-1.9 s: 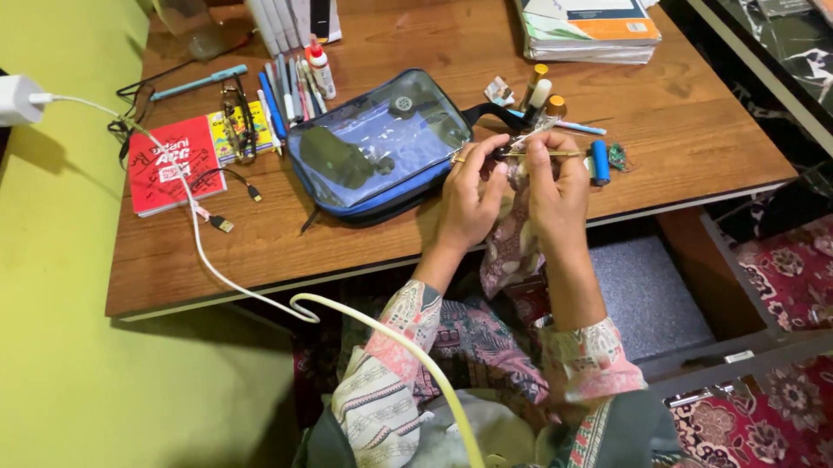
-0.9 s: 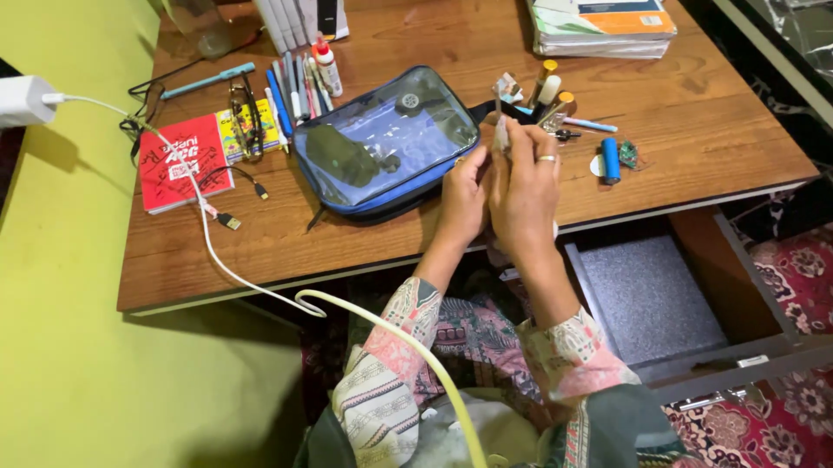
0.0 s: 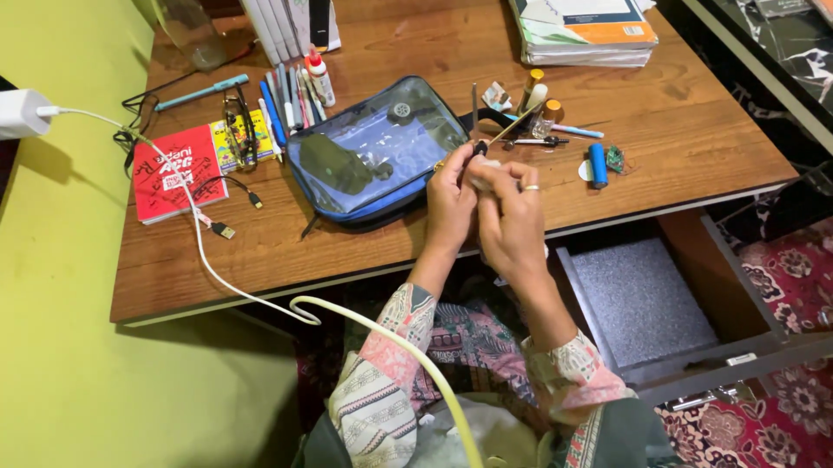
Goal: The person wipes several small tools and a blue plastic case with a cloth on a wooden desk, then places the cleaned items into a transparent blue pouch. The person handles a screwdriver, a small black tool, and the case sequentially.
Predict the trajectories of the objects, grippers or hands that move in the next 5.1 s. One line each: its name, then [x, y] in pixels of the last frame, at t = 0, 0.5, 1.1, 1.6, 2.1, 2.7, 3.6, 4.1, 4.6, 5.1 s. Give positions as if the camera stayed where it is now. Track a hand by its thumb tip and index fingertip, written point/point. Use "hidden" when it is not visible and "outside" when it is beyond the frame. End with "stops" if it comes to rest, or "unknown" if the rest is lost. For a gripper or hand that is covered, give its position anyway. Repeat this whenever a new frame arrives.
metal divider with black head: [488, 133] [509, 136] [481, 147] [491, 146] [504, 165] [515, 152] [512, 154] [468, 165] [477, 167] [463, 168]
purple and white cloth: [488, 186] [506, 220] [508, 218] [522, 236] [514, 221] [512, 221] [510, 213] [494, 210] [514, 226] [489, 215]
left hand: [479, 159]/[481, 144] [490, 163]/[488, 148] [474, 156]/[471, 137] [478, 157]/[477, 127] [480, 157]/[499, 155] [490, 163]/[501, 169] [498, 175]/[497, 173] [490, 162]/[487, 165] [500, 171]/[501, 170] [482, 163]/[481, 159]
right hand: [486, 192]/[478, 170] [493, 151]/[507, 134] [489, 167]/[512, 134] [490, 170]/[495, 146] [497, 185]/[492, 143] [505, 157]/[504, 157] [530, 133]/[520, 127] [523, 153]/[508, 144] [520, 149]/[503, 165] [494, 175]/[496, 157]

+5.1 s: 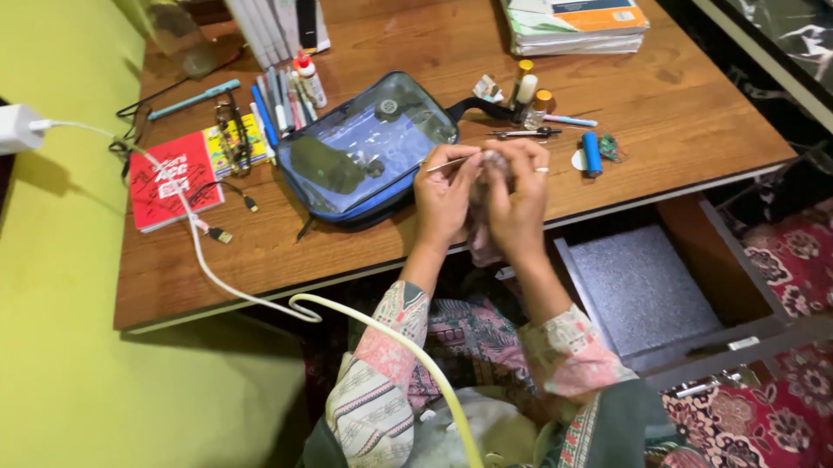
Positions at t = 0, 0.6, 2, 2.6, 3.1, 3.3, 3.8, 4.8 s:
metal divider with black head: [459, 161] [511, 170] [481, 146] [515, 159] [456, 212] [431, 211] [402, 181] [351, 128]
purple and white cloth: [485, 208] [512, 217] [500, 216] [496, 197] [509, 188] stops
left hand: [479, 156]/[478, 152] [513, 176]/[517, 155] [480, 151]/[480, 148] [455, 181]/[449, 181] [393, 189]/[392, 178] [392, 186]/[396, 173] [380, 187]/[377, 176] [380, 197]/[372, 190]
right hand: [491, 167]/[493, 150] [544, 134]/[544, 131] [519, 137]/[521, 125] [532, 117]/[521, 114] [444, 191]/[428, 190] [434, 190]/[427, 192] [395, 185]/[385, 163] [366, 163]/[354, 143]

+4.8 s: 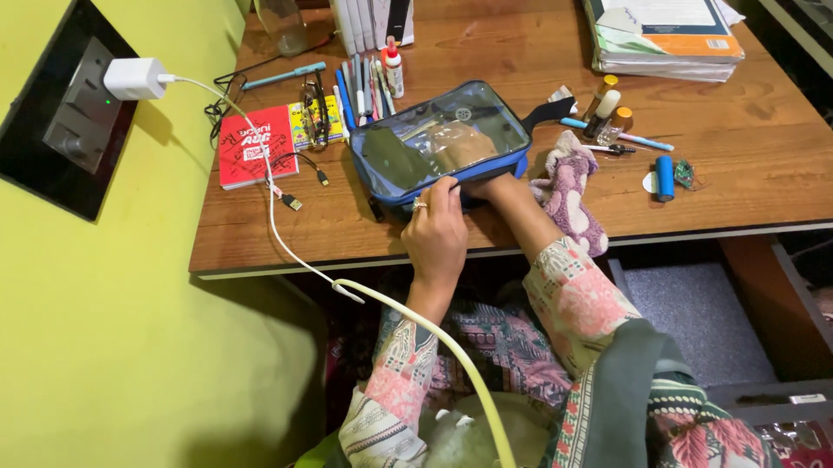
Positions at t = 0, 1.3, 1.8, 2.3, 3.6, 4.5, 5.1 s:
metal drawing compass with black head: [605, 149] [605, 149] [610, 157] [629, 138] [609, 157] [589, 159] [577, 160]
purple and white cloth: [573, 192] [573, 192] [573, 192] [605, 210] [616, 162] [613, 162] [629, 174]
left hand: [455, 189]/[449, 181] [582, 175]/[590, 155] [583, 167]/[585, 155] [600, 165]/[612, 135] [600, 167]/[607, 161] [597, 172]/[588, 177] [584, 162]/[573, 157]
right hand: [438, 158]/[428, 138] [619, 153]/[619, 139] [611, 162]/[618, 155] [621, 139]/[633, 131] [619, 150]/[612, 127] [618, 142]/[617, 133] [645, 138]/[649, 133]

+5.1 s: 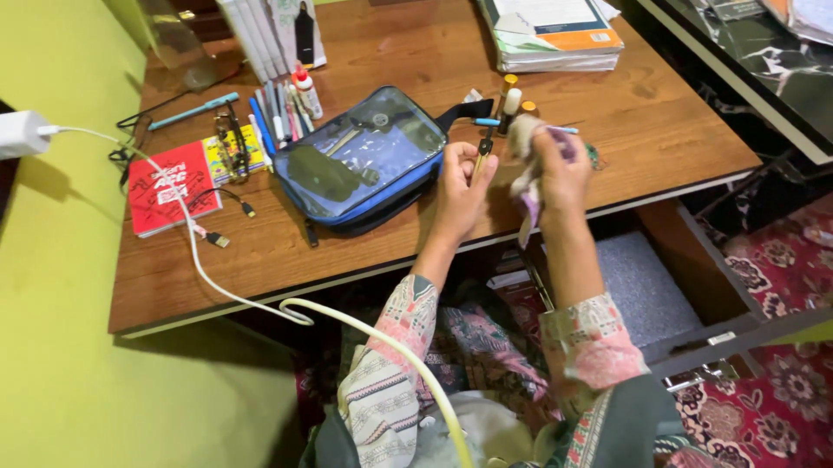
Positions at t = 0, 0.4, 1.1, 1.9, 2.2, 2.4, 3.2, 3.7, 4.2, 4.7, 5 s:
purple and white cloth: [534, 166] [509, 167] [512, 162] [509, 174] [507, 196] [512, 169] [505, 166] [513, 166] [496, 186] [485, 190] [496, 195]
left hand: [492, 160]/[481, 157] [485, 159]/[485, 162] [489, 164]/[492, 156] [490, 163]/[483, 155] [492, 164]/[486, 156] [491, 164]/[490, 161] [493, 169]/[496, 152] [485, 165]/[490, 148] [474, 161]/[480, 139] [466, 161]/[469, 151] [474, 160]/[486, 151]
right hand: [541, 131]/[545, 126] [502, 142]/[514, 142] [502, 144]/[517, 149] [502, 143]/[512, 148] [513, 139]/[501, 142] [505, 144]/[521, 143] [489, 153]/[502, 144] [504, 150]/[513, 128] [486, 172]/[492, 152] [478, 178]/[484, 159] [484, 186]/[490, 168]

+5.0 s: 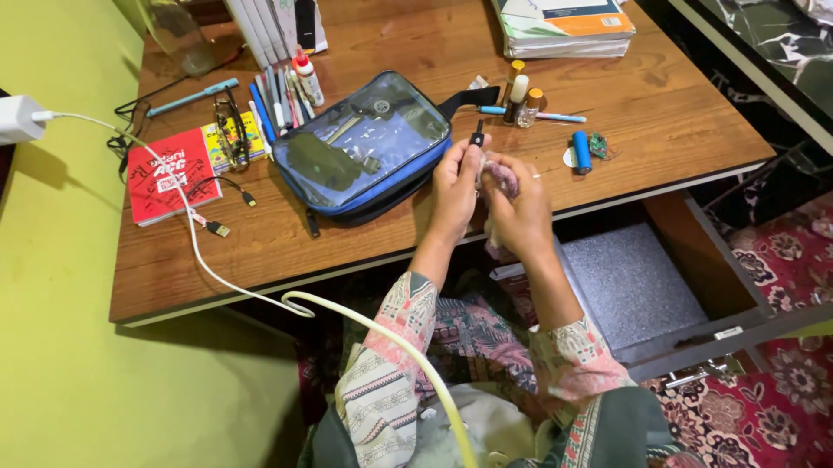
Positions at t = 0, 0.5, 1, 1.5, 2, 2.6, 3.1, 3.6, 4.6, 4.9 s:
metal drawing compass with black head: [476, 152] [473, 150] [485, 155] [471, 157] [484, 155] [500, 164] [515, 173] [522, 164] [522, 158] [499, 150]
purple and white cloth: [498, 186] [491, 182] [504, 164] [528, 183] [517, 193] [545, 184] [538, 182] [541, 173] [542, 183] [524, 205]
left hand: [476, 149]/[488, 140] [469, 148]/[481, 134] [483, 154]/[490, 138] [469, 148]/[473, 142] [489, 156]/[483, 149] [507, 168]/[497, 168] [513, 174]/[510, 176] [513, 176]/[511, 175] [510, 173]/[516, 155] [490, 161]/[493, 158]
right hand: [486, 177]/[492, 158] [481, 171]/[486, 155] [500, 163]/[508, 137] [520, 166]/[528, 158] [506, 170]/[513, 157] [577, 147]/[548, 144] [574, 143]/[550, 138] [553, 143]/[560, 137] [569, 143]/[558, 141] [542, 151]/[537, 149]

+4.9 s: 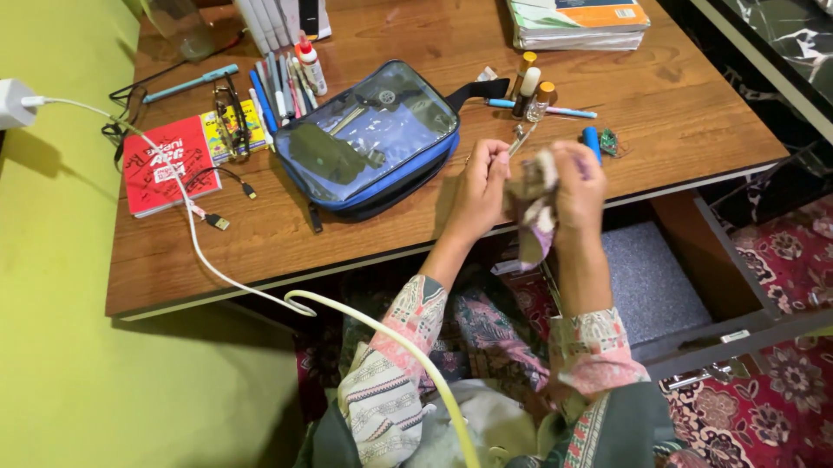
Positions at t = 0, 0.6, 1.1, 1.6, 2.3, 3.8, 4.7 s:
metal drawing compass with black head: [514, 144] [495, 154] [502, 159] [472, 145] [512, 137] [525, 137] [536, 142]
purple and white cloth: [539, 202] [519, 199] [524, 199] [522, 191] [530, 183] [554, 158] [552, 166]
left hand: [505, 155]/[508, 152] [503, 152]/[505, 148] [508, 157]/[510, 150] [481, 143]/[490, 145] [511, 164]/[513, 157] [522, 168]/[518, 162] [524, 173]/[528, 154]
right hand: [559, 147]/[554, 144] [504, 160]/[503, 160] [519, 150]/[515, 149] [536, 151]/[531, 154] [550, 126]/[544, 132] [561, 122]/[581, 128] [554, 136]/[578, 140]

